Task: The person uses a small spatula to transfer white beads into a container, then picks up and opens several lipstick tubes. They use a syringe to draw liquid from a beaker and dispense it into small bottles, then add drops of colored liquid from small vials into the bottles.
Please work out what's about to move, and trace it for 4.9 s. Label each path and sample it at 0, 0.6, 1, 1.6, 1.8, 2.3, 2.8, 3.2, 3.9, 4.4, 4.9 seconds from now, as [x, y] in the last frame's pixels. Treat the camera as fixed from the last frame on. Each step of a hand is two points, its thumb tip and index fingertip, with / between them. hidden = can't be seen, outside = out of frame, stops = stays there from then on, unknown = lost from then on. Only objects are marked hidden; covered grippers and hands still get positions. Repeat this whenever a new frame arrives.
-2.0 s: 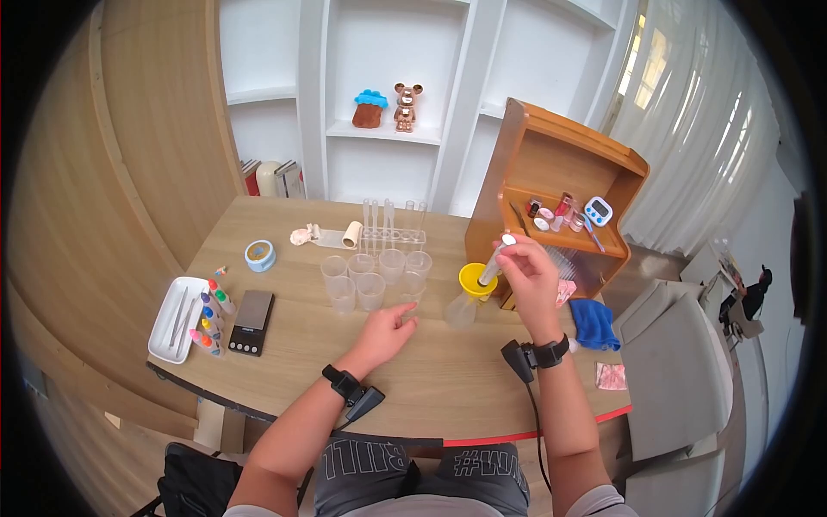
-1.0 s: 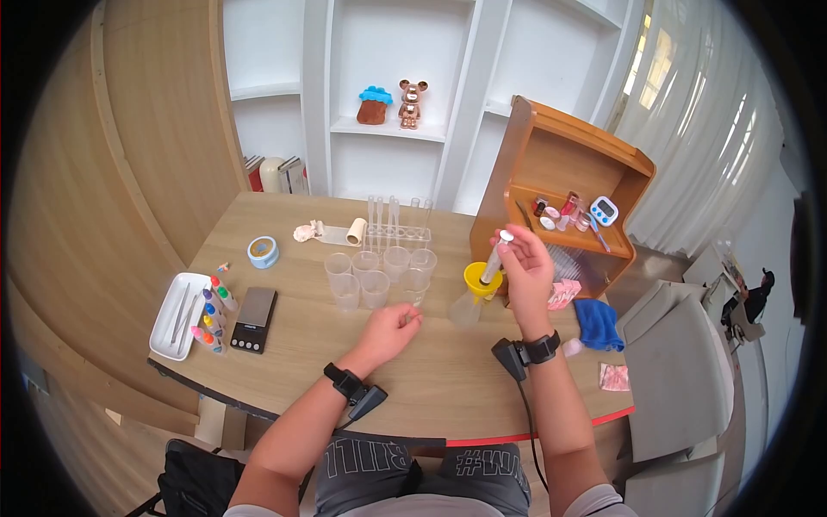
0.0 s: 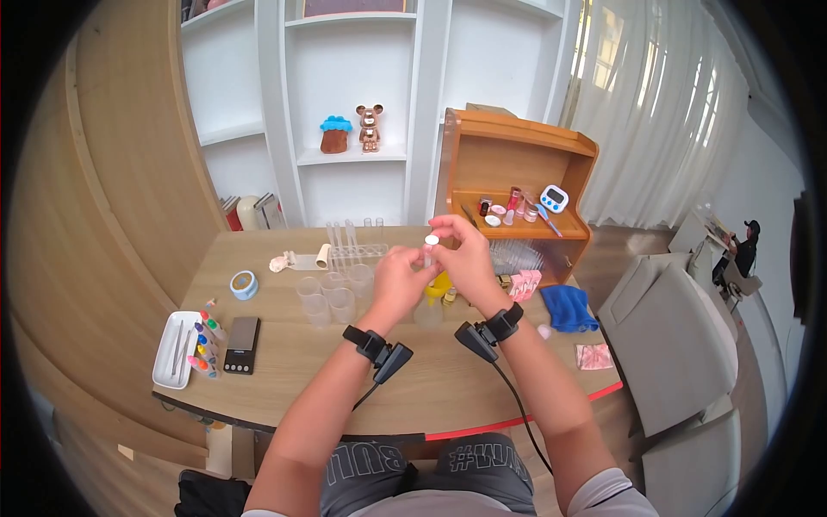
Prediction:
white plastic syringe: [429, 255] [440, 244] [445, 240] [454, 234] [454, 226] [460, 239] [497, 303] [492, 309] [502, 289] [492, 288] [499, 278]
left hand: [436, 267]/[426, 260] [450, 263]/[436, 256] [453, 264]/[439, 255] [455, 261]/[443, 232] [457, 255]/[435, 222] [455, 268]/[446, 245] [472, 308]/[481, 277] [468, 311]/[478, 273] [447, 316]/[415, 261] [453, 302]/[418, 248] [448, 300]/[412, 250]
right hand: [432, 247]/[433, 224] [443, 209]/[450, 178] [451, 204]/[458, 172] [456, 242]/[471, 182] [449, 234]/[464, 170] [467, 210]/[465, 186] [519, 326]/[528, 281] [547, 307]/[500, 280] [564, 266]/[512, 249] [551, 265]/[502, 250] [558, 243]/[508, 241]

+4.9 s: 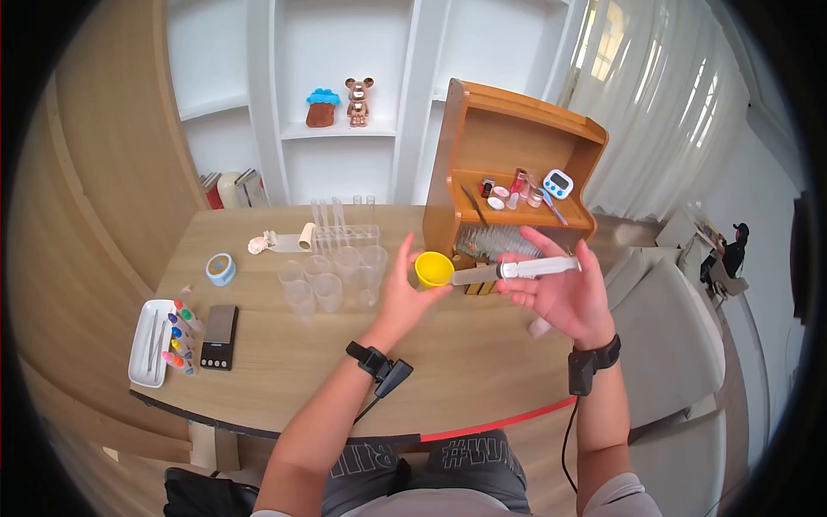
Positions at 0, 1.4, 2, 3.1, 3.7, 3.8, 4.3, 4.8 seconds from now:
white plastic syringe: [513, 270] [482, 258] [458, 243] [447, 247] [452, 248] [456, 244] [467, 237] [466, 237]
right hand: [581, 235]/[523, 229] [497, 231]/[490, 225] [465, 224]/[459, 218] [451, 236]/[454, 223] [454, 233]/[457, 223] [457, 231]/[461, 220] [464, 221]/[470, 211] [456, 222]/[462, 210]

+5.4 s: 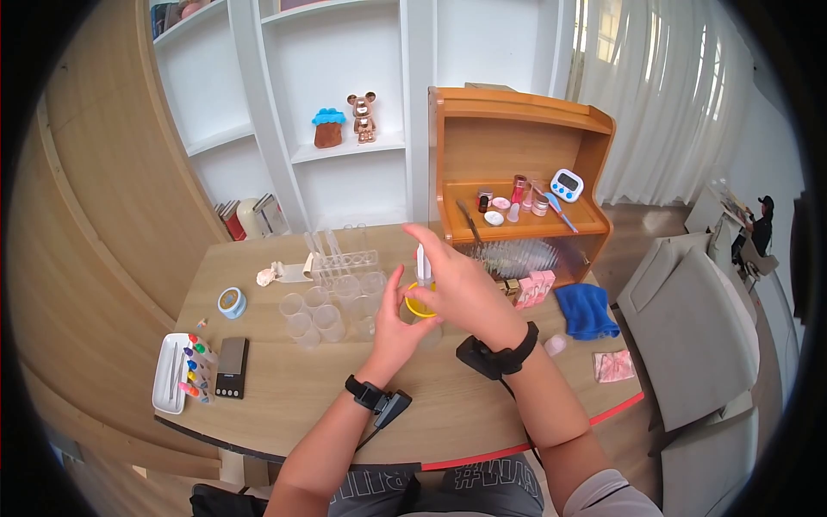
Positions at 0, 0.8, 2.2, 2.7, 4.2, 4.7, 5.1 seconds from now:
white plastic syringe: [423, 269] [445, 274] [418, 235] stops
yellow funnel: [419, 301] [428, 299] [410, 284] [407, 265] stops
clear conical flask: [430, 335] [426, 325] [410, 315] [410, 294] [408, 304] stops
pink-capped dropper bottle: [187, 388] [187, 388] [187, 388] [187, 388] [188, 391] [359, 406] [438, 390]
orange-capped dropper bottle: [200, 396] [200, 396] [200, 396] [200, 396] [193, 400] [354, 419] [420, 402]
left hand: [440, 318]/[399, 266] [450, 325]/[406, 270] [425, 311]/[392, 279] [423, 291]/[384, 270] [198, 397]/[184, 381] [369, 417]/[364, 383] [434, 403]/[433, 358]
right hand: [415, 287]/[411, 227] [463, 259]/[457, 226] [538, 222]/[536, 202] [538, 228]/[539, 209] [470, 350]/[471, 338] [392, 424]/[380, 384] [426, 406]/[430, 356]

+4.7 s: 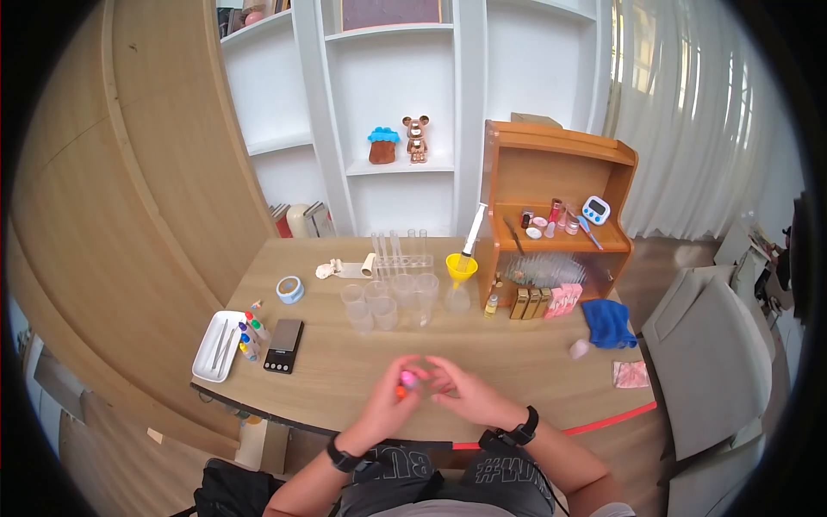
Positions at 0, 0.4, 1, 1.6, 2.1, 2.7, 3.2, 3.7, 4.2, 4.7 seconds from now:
pink-capped dropper bottle: [410, 379] [479, 371] [519, 349] stops
orange-capped dropper bottle: [402, 392] [462, 381] [415, 347] [413, 356] stops
left hand: [417, 390]/[416, 359] [474, 382]/[477, 342] [433, 354]/[429, 323] [429, 352]/[421, 319] [443, 291]/[433, 265] [470, 255]/[458, 246] [472, 251]/[461, 244] [475, 249]/[459, 234] [409, 296]/[408, 288] [400, 327]/[397, 341]
right hand: [434, 399]/[429, 362] [466, 385]/[475, 341] [512, 363]/[520, 348] [469, 300]/[474, 271] [475, 215]/[473, 204] [463, 217]/[462, 209] [464, 204]/[463, 196] [471, 197]/[470, 189] [486, 215]/[487, 202] [515, 292]/[519, 283]

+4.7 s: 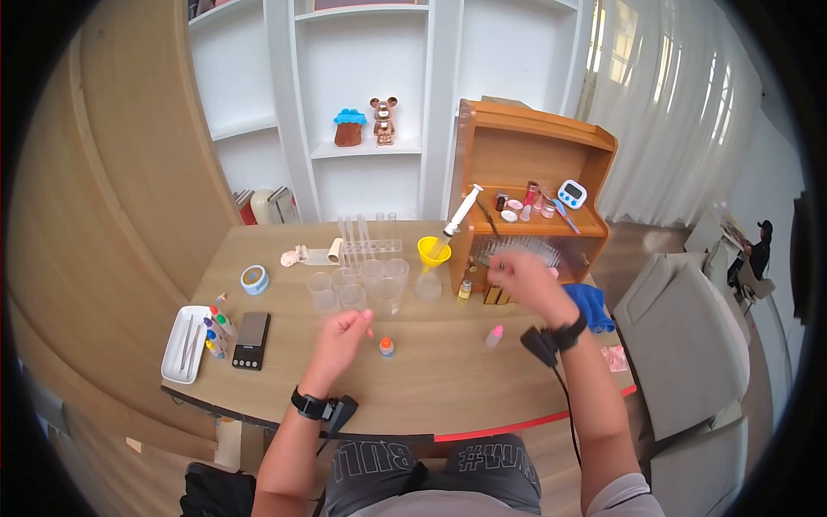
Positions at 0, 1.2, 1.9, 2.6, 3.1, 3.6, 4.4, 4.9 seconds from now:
pink-capped dropper bottle: [495, 336] [452, 337] [451, 336] stops
small jar of pink beads: [558, 332] [558, 332] [558, 332] [558, 332] hidden hidden [483, 356] [481, 355]
clear jar lid: hidden [558, 327] [558, 327] [558, 327] hidden hidden [484, 352] [481, 351]
left hand: [372, 317]/[370, 332] [462, 344]/[453, 332] [457, 344]/[450, 332] [453, 345]/[447, 322] [457, 354]/[462, 339] [468, 361]/[470, 355] [483, 368]/[480, 348] [481, 367]/[481, 349]
right hand: [492, 277]/[496, 268] [461, 322]/[464, 323] [458, 329]/[459, 322] [455, 331]/[452, 316] [545, 317]/[554, 301] [551, 331]/[555, 317] [483, 361]/[487, 335] [482, 362]/[484, 337]

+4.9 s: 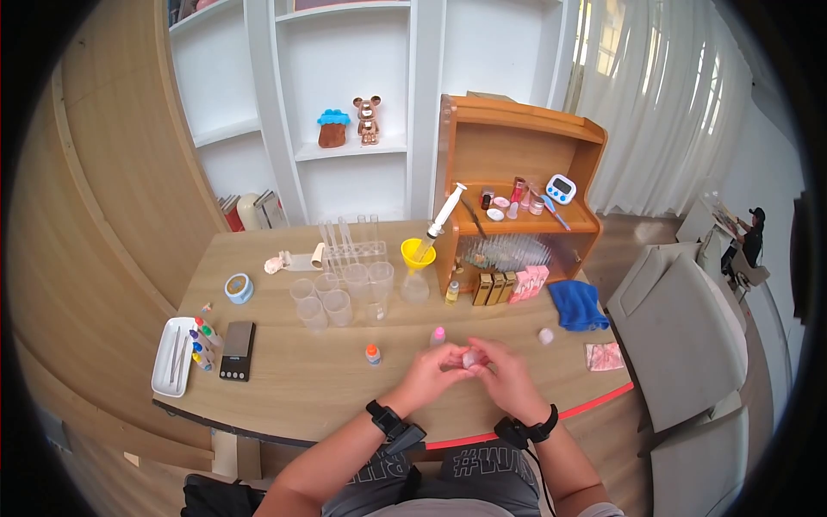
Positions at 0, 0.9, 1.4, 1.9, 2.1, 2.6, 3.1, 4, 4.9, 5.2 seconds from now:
orange-capped dropper bottle: [372, 353] [372, 353] [372, 353] [372, 353] [372, 353] [372, 353] [372, 353] [371, 344] [429, 341] [431, 340]
small jar of pink beads: [470, 359] [470, 360] [475, 354] [474, 351] [472, 351] [472, 328] [448, 319] stops
clear jar lid: [470, 357] [471, 357] [496, 331] [468, 336] [468, 336] [468, 336] [468, 336] hidden hidden hidden
left hand: [471, 372]/[470, 354] [469, 371]/[464, 354] [473, 369]/[474, 348] [470, 366]/[471, 347] [470, 365]/[470, 348] [464, 361]/[455, 354] [438, 343]/[430, 340] [385, 359]/[376, 342] [434, 353]/[427, 319] [436, 352]/[427, 320]
right hand: [472, 368]/[473, 341] [473, 370]/[471, 351] [492, 342]/[494, 319] [481, 347]/[481, 315] [472, 367]/[473, 332] [470, 333]/[477, 308] [452, 317]/[454, 300] [447, 329]/[450, 319] [434, 348]/[437, 334] [437, 346]/[437, 331]

